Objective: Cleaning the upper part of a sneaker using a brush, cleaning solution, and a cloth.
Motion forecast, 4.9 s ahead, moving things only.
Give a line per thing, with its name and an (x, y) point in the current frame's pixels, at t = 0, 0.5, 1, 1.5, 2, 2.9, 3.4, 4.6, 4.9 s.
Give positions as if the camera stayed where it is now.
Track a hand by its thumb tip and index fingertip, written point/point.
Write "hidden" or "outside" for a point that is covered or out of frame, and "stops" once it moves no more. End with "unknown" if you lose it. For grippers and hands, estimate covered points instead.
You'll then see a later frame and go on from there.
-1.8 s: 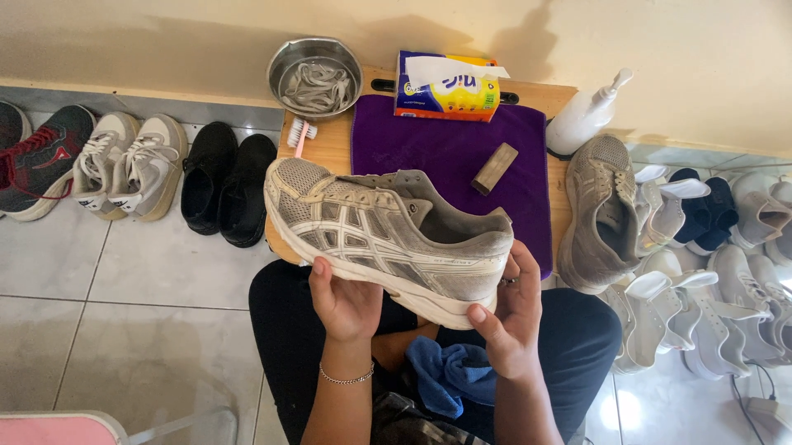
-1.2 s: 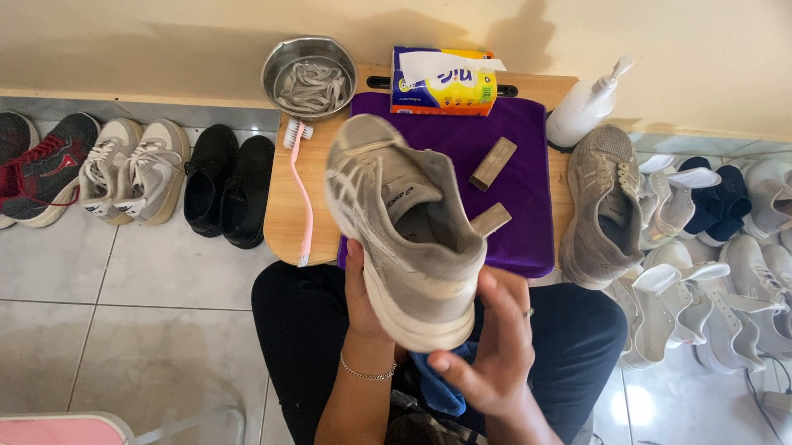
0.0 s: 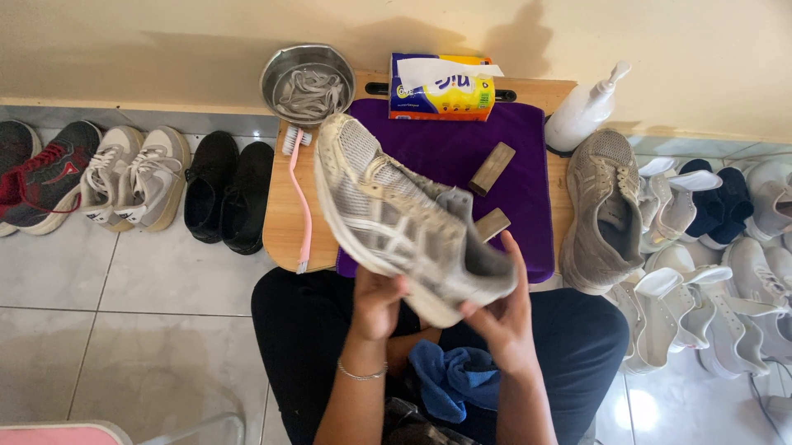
gray and white unlaced sneaker: (408, 222) (401, 198) (409, 200) (407, 199) (411, 197) (408, 198) (406, 197) (407, 207) (404, 216)
pink long-handled brush: (301, 195) (301, 195) (301, 195) (301, 195) (301, 195) (301, 195) (301, 195) (336, 104) (324, 109)
left hand: (405, 283)/(393, 232) (363, 227)/(333, 189) (399, 216)/(409, 191) (419, 125)/(406, 103) (401, 119)/(394, 116) (399, 135)/(399, 127) (411, 159)/(405, 115) (392, 153)/(397, 130) (398, 155)/(403, 134)
right hand: (458, 305)/(512, 235) (387, 294)/(409, 268) (412, 259)/(424, 212) (427, 121)/(434, 109) (438, 118)/(444, 111) (444, 123)/(452, 106) (440, 122)/(444, 109) (338, 115)/(347, 112) (329, 118)/(334, 110)

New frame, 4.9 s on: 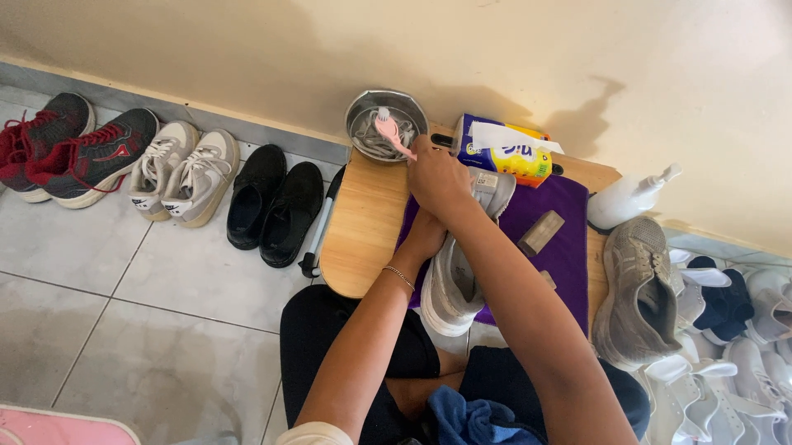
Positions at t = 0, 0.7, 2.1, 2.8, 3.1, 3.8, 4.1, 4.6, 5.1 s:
gray and white unlaced sneaker: (453, 262) (461, 257) (461, 259) (462, 259) (464, 257) (467, 259) (469, 251) (476, 249) (472, 246)
pink long-handled brush: (408, 153) (415, 146) (429, 128) (429, 139) (432, 144) (455, 128) (543, 226) (486, 273) (482, 249)
left hand: (459, 205)/(466, 187) (468, 204)/(472, 188) (464, 204)/(467, 188) (464, 203)/(466, 183) (466, 206)/(468, 186) (471, 214)/(466, 181) (463, 212)/(470, 168) (471, 216)/(473, 167) (471, 213)/(481, 204)
right hand: (412, 162)/(416, 156) (422, 149)/(428, 167) (447, 149)/(443, 139) (441, 148)/(439, 143) (444, 150)/(441, 146) (471, 141)/(467, 133) (564, 252)/(561, 234) (499, 301)/(502, 269) (493, 267)/(493, 269)

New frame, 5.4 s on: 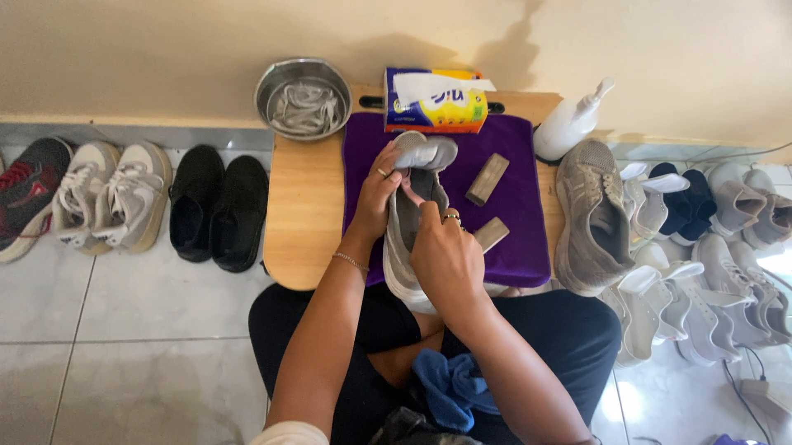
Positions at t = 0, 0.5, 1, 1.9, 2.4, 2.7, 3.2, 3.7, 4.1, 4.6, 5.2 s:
pink long-handled brush: (418, 201) (425, 237) (429, 210) (439, 202) (436, 249) (424, 222) (441, 245) (443, 208) (446, 203) (434, 219) (420, 208)
left hand: (400, 174)/(408, 159) (410, 175)/(410, 160) (421, 166)/(426, 152) (427, 166)/(434, 155) (425, 165)/(433, 146) (425, 165)/(428, 150) (425, 167)/(427, 151) (429, 173)/(429, 155) (434, 175)/(430, 155) (430, 170)/(437, 155) (429, 168)/(434, 148)
right hand: (427, 223)/(431, 224) (431, 262)/(431, 253) (445, 226)/(442, 222) (453, 225)/(451, 214) (449, 280)/(451, 264) (436, 244)/(427, 236) (467, 288)/(451, 259) (463, 234)/(456, 218) (466, 232)/(458, 212) (451, 255)/(439, 227) (434, 233)/(427, 215)

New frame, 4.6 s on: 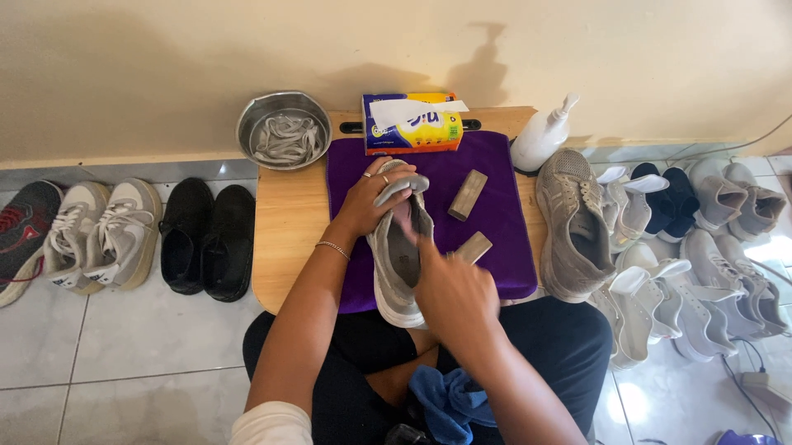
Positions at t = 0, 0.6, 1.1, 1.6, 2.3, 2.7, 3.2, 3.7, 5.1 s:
pink long-handled brush: (415, 240) (400, 230) (416, 255) (421, 261) (422, 241) (422, 258) (424, 242) (425, 241) (418, 241)
right hand: (433, 274)/(421, 247) (415, 254)/(408, 236) (442, 296)/(428, 269) (429, 300)/(426, 275) (432, 275)/(420, 261) (448, 305)/(417, 297) (426, 261)/(415, 254) (433, 258)/(417, 253) (423, 250)/(421, 259)

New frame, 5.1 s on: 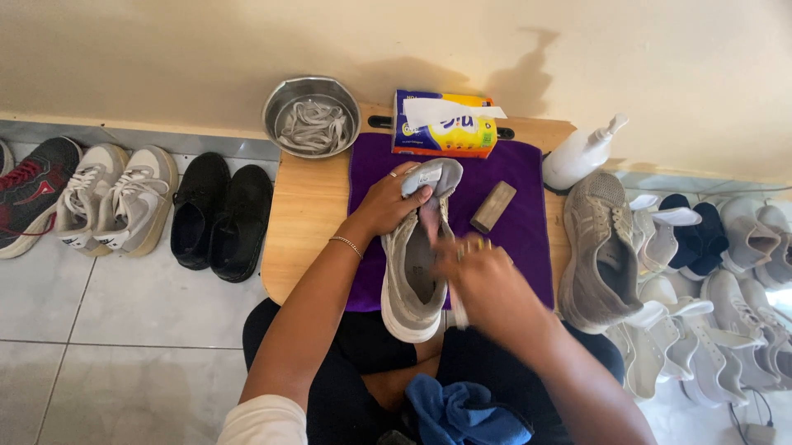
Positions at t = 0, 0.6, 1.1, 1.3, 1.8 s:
pink long-handled brush: (439, 252) (435, 259) (433, 298) (446, 259) (452, 266)
right hand: (444, 263)/(440, 271) (445, 282)/(447, 298) (429, 335)/(433, 351) (443, 290)/(450, 299) (445, 308)/(466, 318)

